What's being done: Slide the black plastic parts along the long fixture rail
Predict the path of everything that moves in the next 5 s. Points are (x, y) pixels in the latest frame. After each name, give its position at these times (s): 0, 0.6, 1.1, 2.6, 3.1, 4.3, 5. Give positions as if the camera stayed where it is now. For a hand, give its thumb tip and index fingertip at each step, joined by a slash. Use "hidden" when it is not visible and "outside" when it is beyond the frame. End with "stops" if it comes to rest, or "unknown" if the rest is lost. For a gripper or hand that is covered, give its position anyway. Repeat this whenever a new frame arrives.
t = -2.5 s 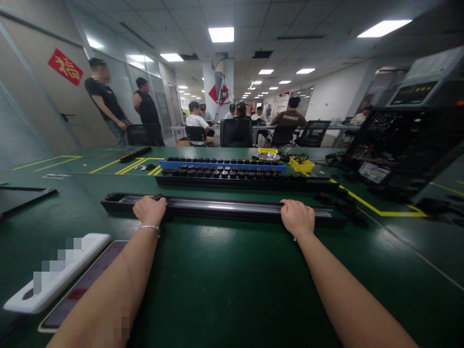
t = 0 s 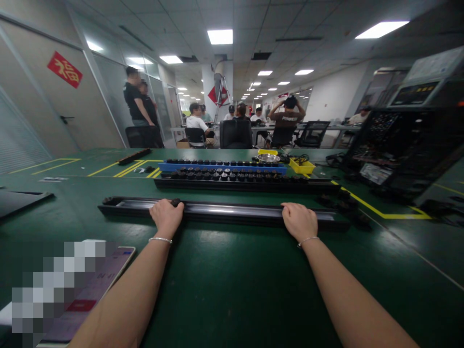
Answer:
small black plastic part: (176, 203) (180, 203) (184, 203) (194, 204) (196, 204) (204, 205) (206, 204)
left hand: (180, 204)/(173, 205) (184, 204)/(178, 205) (189, 204)/(182, 207) (199, 204)/(192, 207) (201, 204)/(193, 206) (208, 205)/(200, 208) (209, 206)/(202, 208)

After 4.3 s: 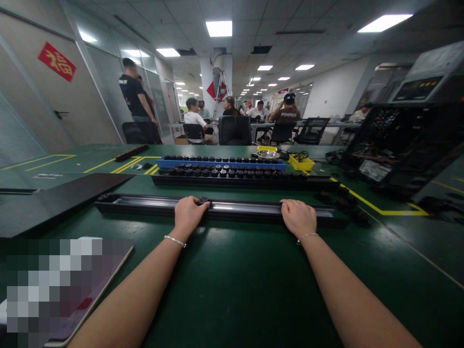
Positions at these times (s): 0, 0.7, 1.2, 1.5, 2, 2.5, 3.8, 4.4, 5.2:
small black plastic part: (203, 202) (205, 201) (209, 203) (212, 203) (221, 204) (223, 204) (229, 204) (233, 205) (238, 205)
left hand: (208, 202)/(199, 205) (209, 203)/(201, 205) (212, 204)/(205, 205) (213, 205)/(208, 204) (219, 208)/(216, 205) (219, 208)/(217, 206) (224, 212)/(226, 207) (225, 215)/(229, 208) (228, 218)/(235, 208)
right hand: (286, 204)/(279, 204) (286, 204)/(280, 204) (286, 204)/(279, 204) (286, 204)/(280, 204) (286, 204)/(280, 204) (286, 204)/(280, 204) (286, 204)/(280, 204) (248, 206)/(247, 199) (240, 207)/(241, 200)

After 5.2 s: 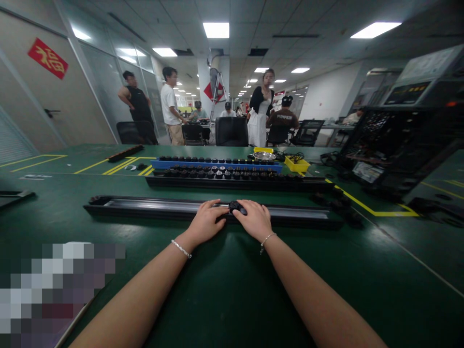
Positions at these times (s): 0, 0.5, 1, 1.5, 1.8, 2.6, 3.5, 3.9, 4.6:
small black plastic part: (234, 207) (238, 207) (241, 207) (243, 207) (246, 207) (254, 207) (266, 208) (269, 208) (285, 207)
right hand: (236, 209)/(237, 202) (237, 208)/(239, 202) (238, 208)/(241, 203) (242, 209)/(244, 204) (244, 208)/(246, 205) (253, 209)/(254, 206) (265, 209)/(266, 208) (266, 208)/(271, 209) (280, 208)/(286, 208)

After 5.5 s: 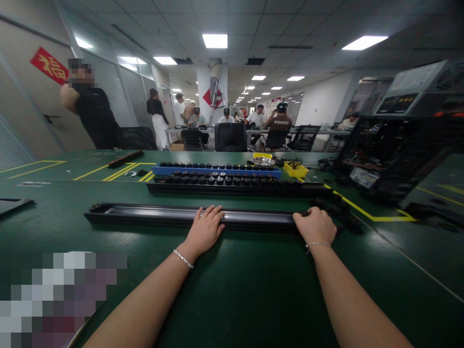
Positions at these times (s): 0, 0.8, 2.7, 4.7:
small black plastic part: (307, 214) (321, 215) hidden (367, 234)
right hand: (299, 213)/(306, 215) (312, 214)/(321, 213) unknown

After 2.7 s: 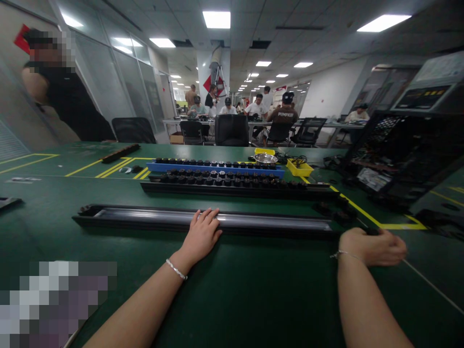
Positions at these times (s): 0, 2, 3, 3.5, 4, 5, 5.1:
small black plastic part: (87, 211) hidden (128, 206) (141, 206) (152, 207) (161, 208) (164, 208)

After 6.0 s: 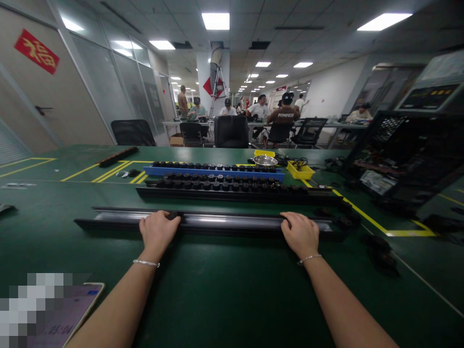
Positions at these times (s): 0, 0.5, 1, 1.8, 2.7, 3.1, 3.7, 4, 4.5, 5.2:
small black plastic part: (173, 216) (181, 216) (185, 217) (196, 217) (204, 218) (209, 219) (217, 219) (221, 220) (227, 219) (233, 220)
left hand: (179, 216)/(170, 216) (187, 216)/(179, 217) (191, 216)/(183, 218) (199, 218)/(191, 219) (205, 220)/(200, 219) (208, 222)/(204, 218) (213, 227)/(213, 220) (214, 231)/(216, 219) (217, 236)/(221, 221) (220, 242)/(226, 221)
right hand: (286, 220)/(281, 215) (287, 221)/(281, 215) (287, 221)/(281, 215) (286, 221)/(281, 215) (287, 221)/(281, 215) (287, 221)/(281, 214) (287, 221)/(281, 215) (287, 221)/(281, 215) (286, 221)/(281, 215) (232, 225)/(238, 216)

